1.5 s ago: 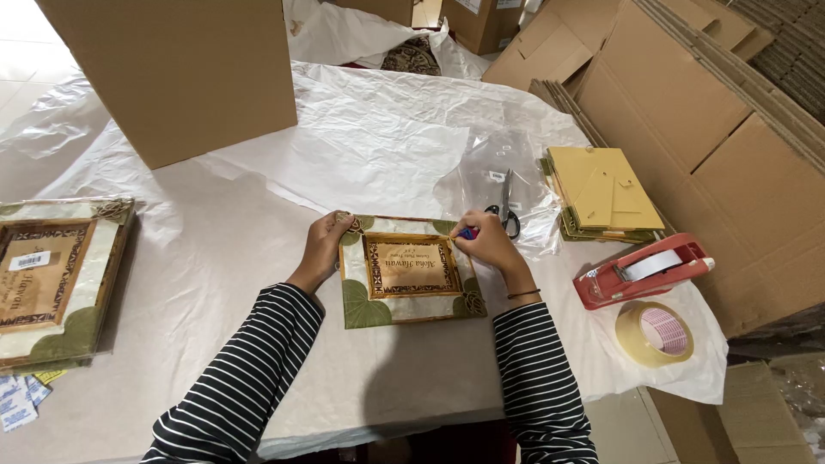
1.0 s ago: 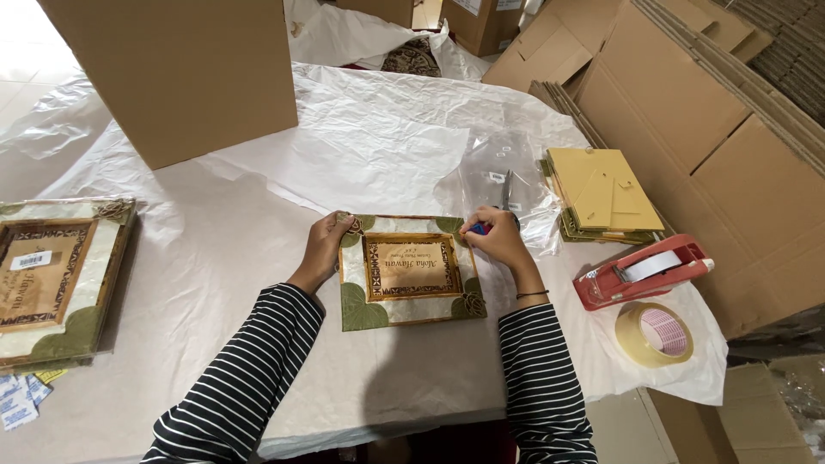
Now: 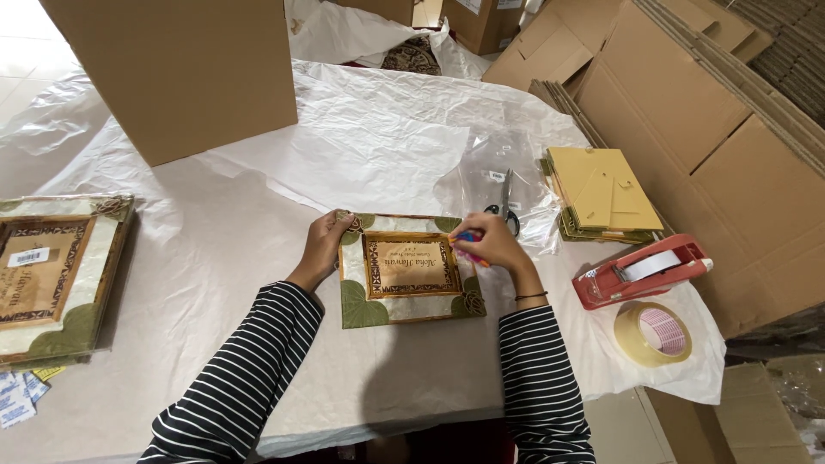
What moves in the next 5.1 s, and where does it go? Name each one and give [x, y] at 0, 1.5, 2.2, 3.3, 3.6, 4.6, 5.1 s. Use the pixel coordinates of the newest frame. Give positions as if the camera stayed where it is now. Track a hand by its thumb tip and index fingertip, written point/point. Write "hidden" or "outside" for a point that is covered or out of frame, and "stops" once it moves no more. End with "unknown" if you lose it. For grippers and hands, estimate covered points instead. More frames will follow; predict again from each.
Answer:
green and white photo frame: [410, 267] [409, 266] [410, 266] [399, 261] [398, 260] [382, 249] [384, 248]
small multicolored cloth: [470, 242] [488, 265] [489, 270] [484, 264] [477, 276] [468, 267] [469, 274]
left hand: [349, 216]/[358, 221] [351, 215]/[360, 221] [352, 216]/[361, 222] [336, 207]/[340, 211] [337, 208]/[339, 213] [321, 201]/[324, 207] [322, 200]/[324, 207]
right hand: [457, 248]/[453, 238] [474, 277]/[466, 267] [473, 280]/[464, 274] [471, 269]/[461, 256] [460, 282]/[451, 271] [453, 274]/[444, 265] [449, 285]/[444, 273]

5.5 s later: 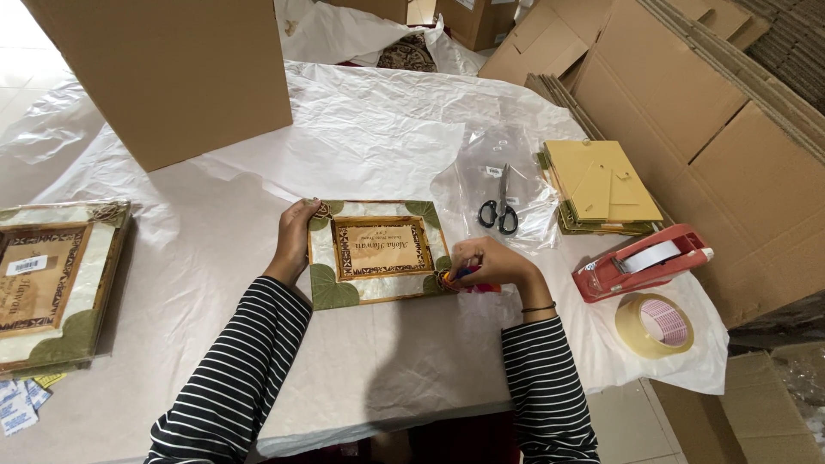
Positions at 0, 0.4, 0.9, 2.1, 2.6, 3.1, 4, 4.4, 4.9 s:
small multicolored cloth: [468, 276] [472, 271] [461, 277] [458, 285] [436, 276] [425, 277] [422, 281] [415, 288] [407, 292]
right hand: [452, 290]/[447, 278] [452, 277]/[448, 265] [439, 290]/[435, 278] [440, 300]/[436, 291] [413, 286]/[413, 277] [407, 290]/[407, 283] [404, 296]/[405, 288] [398, 302]/[396, 295] [390, 303]/[389, 295]

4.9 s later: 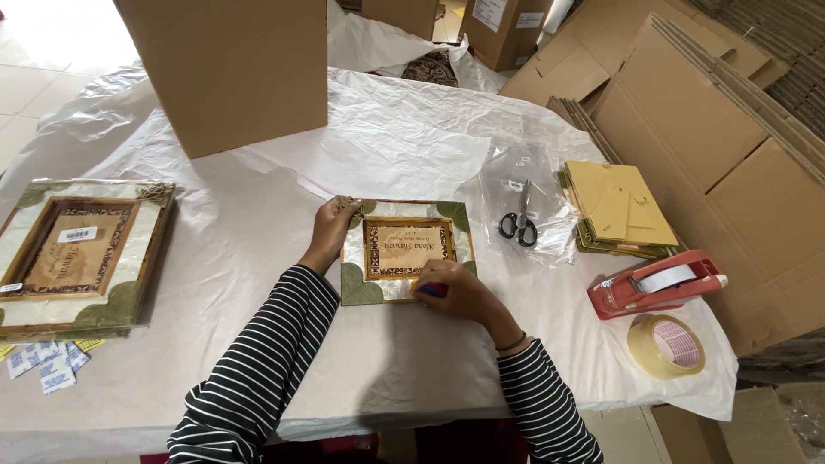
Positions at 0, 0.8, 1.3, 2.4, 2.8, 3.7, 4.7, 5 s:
small multicolored cloth: [431, 290] [411, 292] [391, 290] [386, 293] [373, 278] [353, 278] [358, 281] [363, 272]
right hand: [413, 299]/[413, 292] [395, 303]/[395, 295] [385, 300]/[382, 293] [377, 314]/[362, 316] [357, 303]/[336, 305] [374, 287]/[364, 284] [374, 284]/[359, 287] [377, 277]/[364, 275]

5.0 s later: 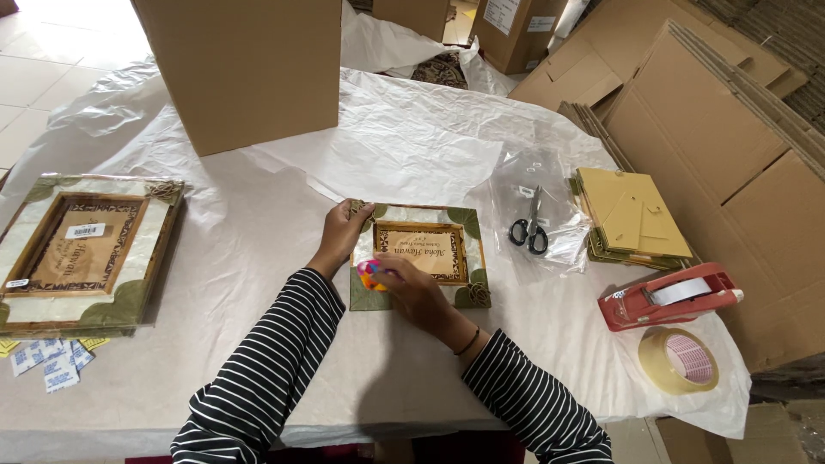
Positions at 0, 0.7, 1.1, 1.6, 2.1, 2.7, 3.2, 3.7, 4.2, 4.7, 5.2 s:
small multicolored cloth: [371, 275] [381, 275] [390, 275] [380, 287] [385, 292] [378, 294] [378, 291] hidden hidden hidden hidden
right hand: [385, 281]/[372, 277] [382, 289]/[379, 291] [369, 301]/[370, 303] [360, 323]/[358, 327] [386, 297]/[390, 301] [372, 305]/[372, 293] [384, 291]/[375, 287] [389, 298]/[388, 300] [396, 306]/[394, 305] stops

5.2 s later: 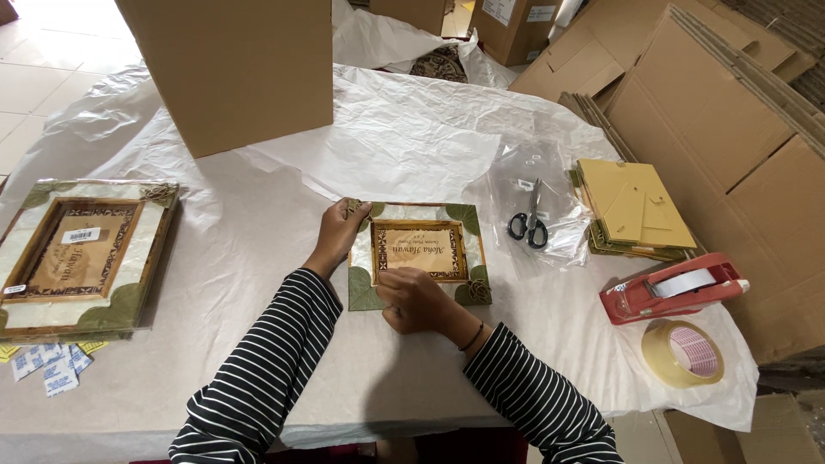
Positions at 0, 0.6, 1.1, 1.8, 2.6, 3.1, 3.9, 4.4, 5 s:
small multicolored cloth: hidden hidden [402, 289] [403, 288] [399, 287] [409, 283] [419, 250] [401, 259] [387, 266]
right hand: [397, 308]/[394, 306] [397, 306]/[395, 304] [401, 285]/[399, 289] [402, 287]/[401, 286] [391, 286]/[386, 284] [402, 284]/[398, 280] [416, 246]/[417, 241] [392, 270]/[386, 251] [385, 284]/[384, 282]

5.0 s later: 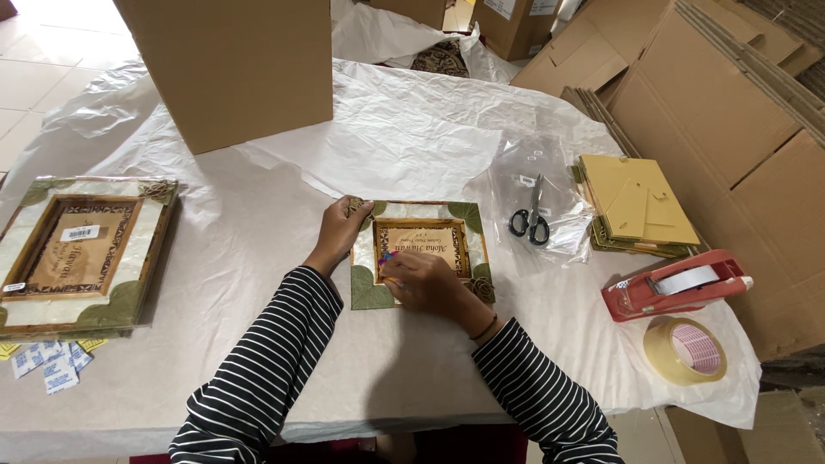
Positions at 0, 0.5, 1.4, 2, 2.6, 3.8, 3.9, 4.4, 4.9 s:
small multicolored cloth: [388, 263] [417, 271] [436, 235] [411, 273] [422, 235] [439, 233] [444, 234] [465, 273] [406, 271]
right hand: [386, 281]/[385, 279] [405, 271]/[412, 271] [427, 235]/[431, 233] [401, 276]/[396, 273] [414, 240]/[412, 233] [439, 231]/[435, 231] [445, 231]/[439, 229] [460, 270]/[455, 270] [397, 276]/[396, 275]

